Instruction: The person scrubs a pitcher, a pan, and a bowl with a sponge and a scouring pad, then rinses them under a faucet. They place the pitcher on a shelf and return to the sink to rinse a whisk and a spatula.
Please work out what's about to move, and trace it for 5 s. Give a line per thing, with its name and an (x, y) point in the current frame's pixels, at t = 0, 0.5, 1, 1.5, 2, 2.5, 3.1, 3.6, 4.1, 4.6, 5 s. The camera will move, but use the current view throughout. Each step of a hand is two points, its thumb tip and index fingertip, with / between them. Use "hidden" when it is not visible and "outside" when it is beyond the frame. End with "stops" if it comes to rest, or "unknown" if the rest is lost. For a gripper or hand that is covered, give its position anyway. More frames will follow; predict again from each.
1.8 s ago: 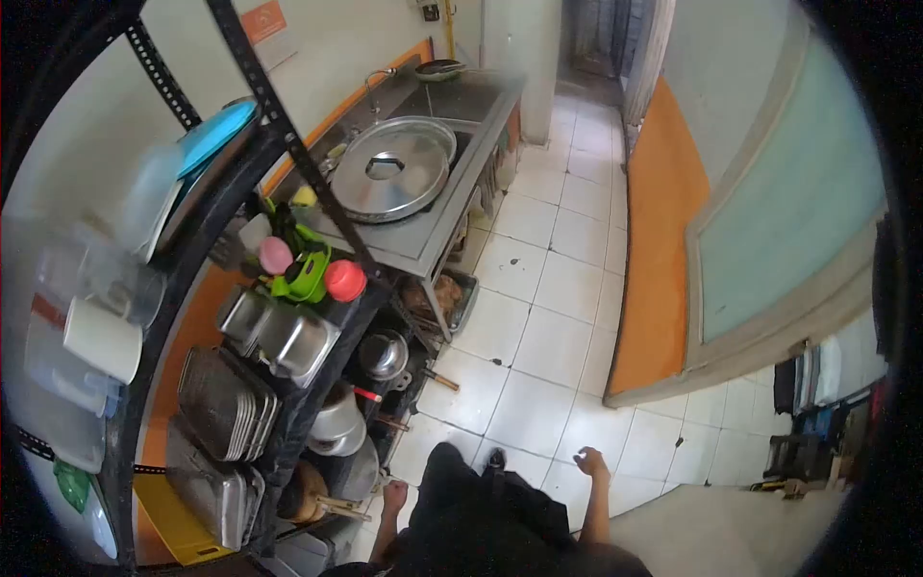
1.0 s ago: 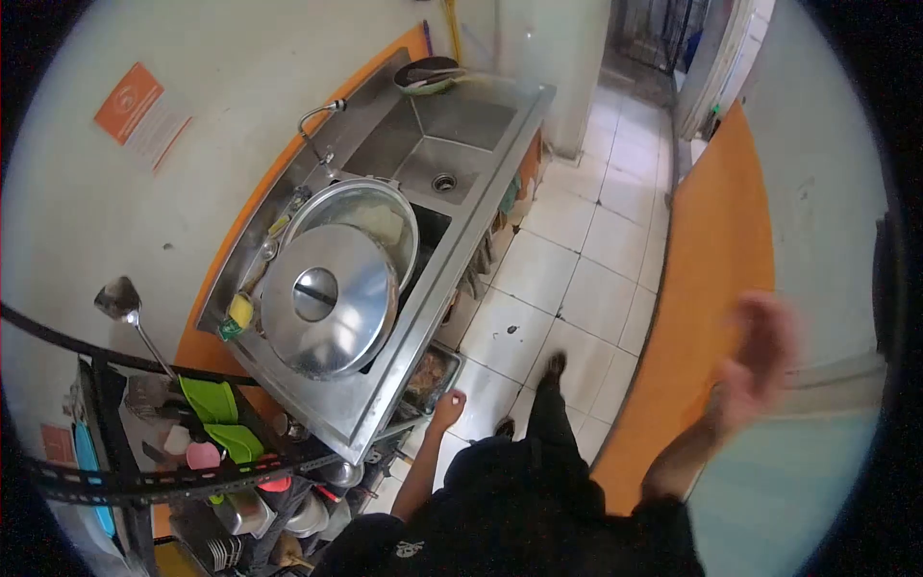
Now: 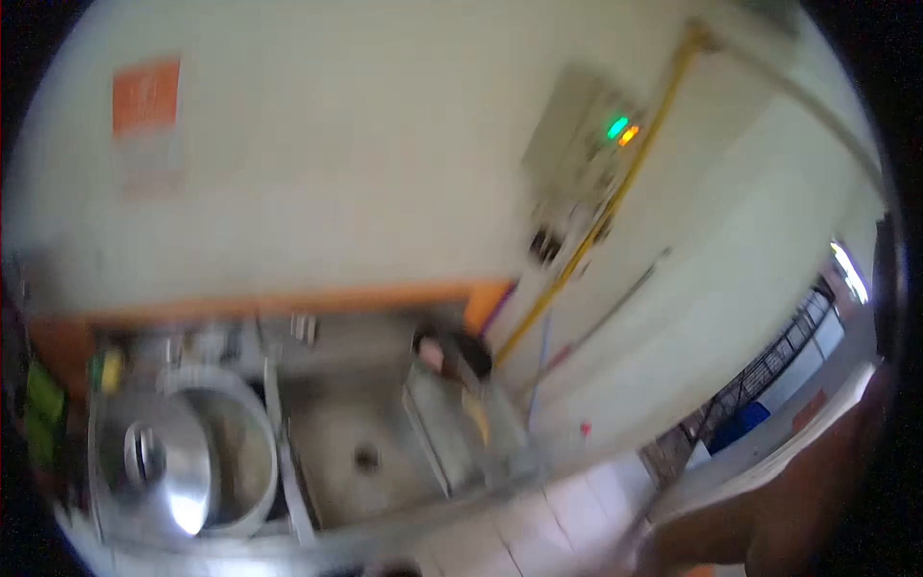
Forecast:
metal whisk and pink spatula: (450, 364) (450, 364) (458, 358) (470, 350) (392, 423) (346, 458) (355, 427) (354, 418) (335, 417) (333, 437) (344, 445)
left hand: (292, 572)/(288, 570) outside outside (419, 515)/(411, 518) (410, 416)/(409, 422) (355, 457)/(358, 464) (363, 423)/(366, 427) (360, 408)/(364, 417) (337, 409)/(346, 417) (339, 432)/(346, 437) (348, 443)/(344, 447)
right hand: (674, 429)/(694, 392) (656, 335)/(669, 315) (458, 377)/(473, 362) (468, 363)/(464, 364) (414, 451)/(411, 453) (277, 353)/(274, 344) (377, 354)/(374, 348) (289, 346)/(290, 342) (342, 383)/(340, 387) (334, 407)/(340, 417) (340, 417)/(336, 426)

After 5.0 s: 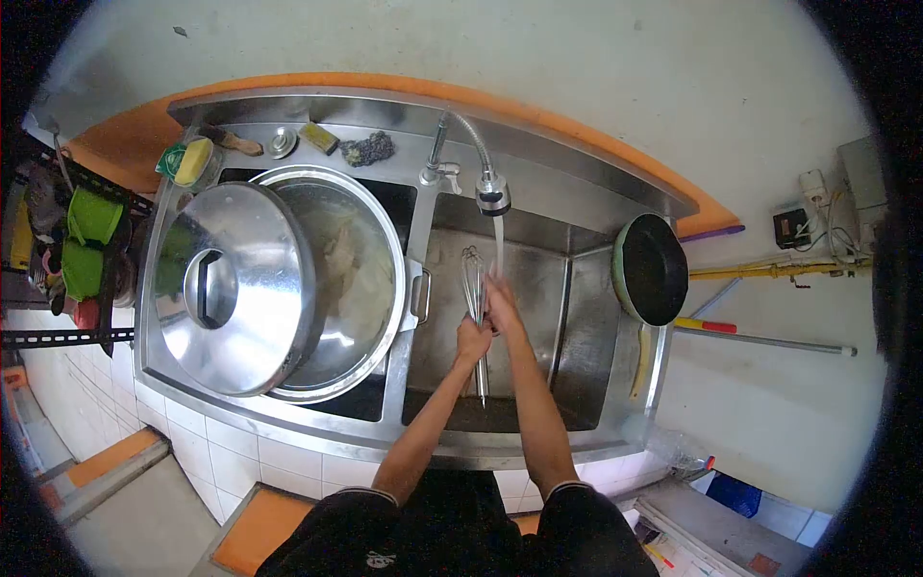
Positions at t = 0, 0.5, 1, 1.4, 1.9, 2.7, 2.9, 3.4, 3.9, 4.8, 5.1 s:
metal whisk and pink spatula: (482, 313) (492, 303) (493, 308) (503, 308) (489, 287) (495, 273) (503, 273) (507, 269) (505, 278) (533, 280) (536, 285)
left hand: (491, 321)/(482, 318) (492, 320)/(474, 296) (480, 253)/(491, 272) (485, 249)/(493, 261) (497, 312)/(501, 319) (492, 298)/(488, 279) (502, 296)/(499, 273) (500, 293)/(491, 277) (492, 293)/(484, 274) (511, 263)/(509, 254) (508, 263)/(506, 257)
right hand: (493, 275)/(481, 278) (495, 272)/(484, 282) (504, 271)/(486, 291) (496, 285)/(492, 295) (488, 266)/(482, 272) (489, 273)/(483, 278) (497, 266)/(489, 275) (498, 272)/(490, 276) (489, 267)/(483, 268) (539, 269)/(532, 265) (554, 279)/(543, 276)

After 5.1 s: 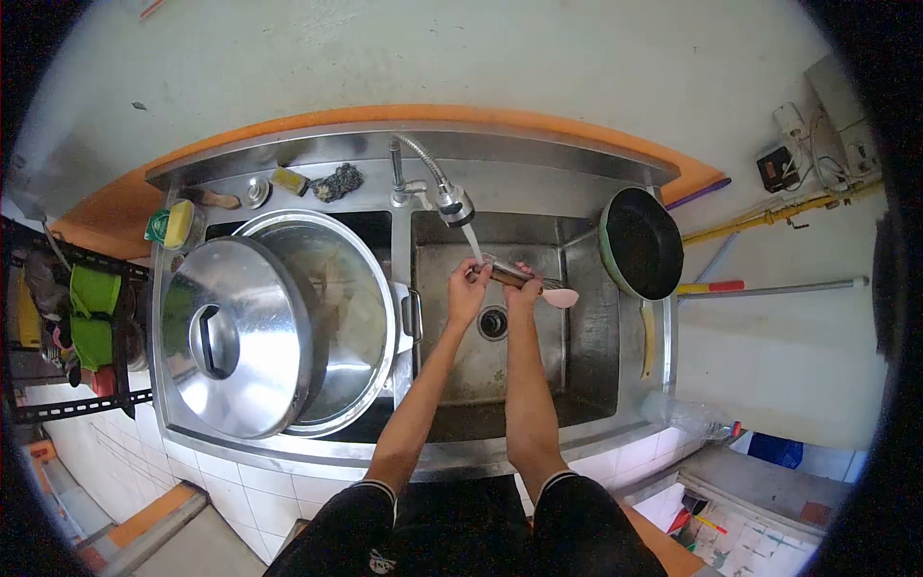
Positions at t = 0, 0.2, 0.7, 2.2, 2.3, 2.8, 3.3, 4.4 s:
metal whisk and pink spatula: (526, 283) (528, 285) (528, 287) (476, 301) (476, 302) (487, 303) (477, 286) (484, 295)
left hand: (489, 268)/(486, 262) (471, 256)/(468, 248) (471, 265)/(470, 273) (476, 269)/(483, 272) (476, 267)/(479, 268) (493, 303)/(504, 303) (487, 277)/(489, 286) (500, 292)/(498, 297)
right hand: (544, 274)/(531, 273) (547, 276)/(534, 277) (542, 276)/(531, 279) (494, 336)/(483, 334) (497, 333)/(486, 336) (498, 302)/(496, 295) (491, 285)/(489, 282) (452, 217)/(459, 185)

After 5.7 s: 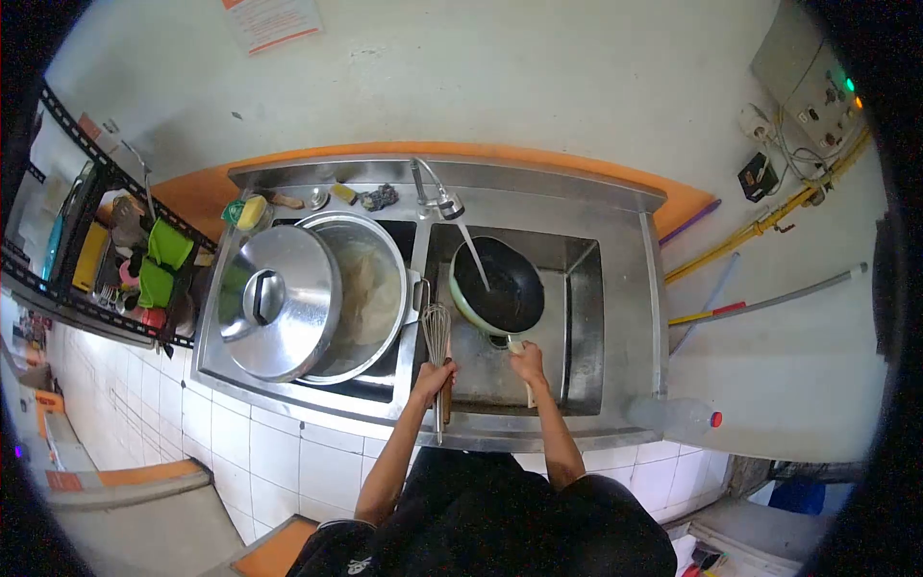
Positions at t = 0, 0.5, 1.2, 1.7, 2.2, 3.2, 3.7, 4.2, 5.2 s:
metal whisk and pink spatula: (440, 362) (447, 363) (439, 362) (434, 355) (434, 365) (439, 342) (448, 352) (494, 359) (520, 368)
green frying pan with wooden handle: (496, 286) (494, 296) (495, 291) (502, 301) (498, 294) (490, 300) (522, 308) (564, 301) (568, 325)
left hand: (456, 366)/(455, 370) (464, 364)/(461, 367) (456, 362)/(452, 367) (452, 358)/(449, 361) (447, 367)/(448, 371) (452, 355)/(452, 351) (467, 350)/(461, 355) (519, 361)/(510, 368) (540, 382)/(538, 384)
right hand: (514, 353)/(516, 350) (508, 333)/(507, 336) (505, 294)/(510, 302) (498, 334)/(499, 341) (510, 373)/(520, 359) (514, 359)/(510, 357) (534, 366)/(521, 352) (537, 361)/(538, 360) (531, 359)/(518, 360)

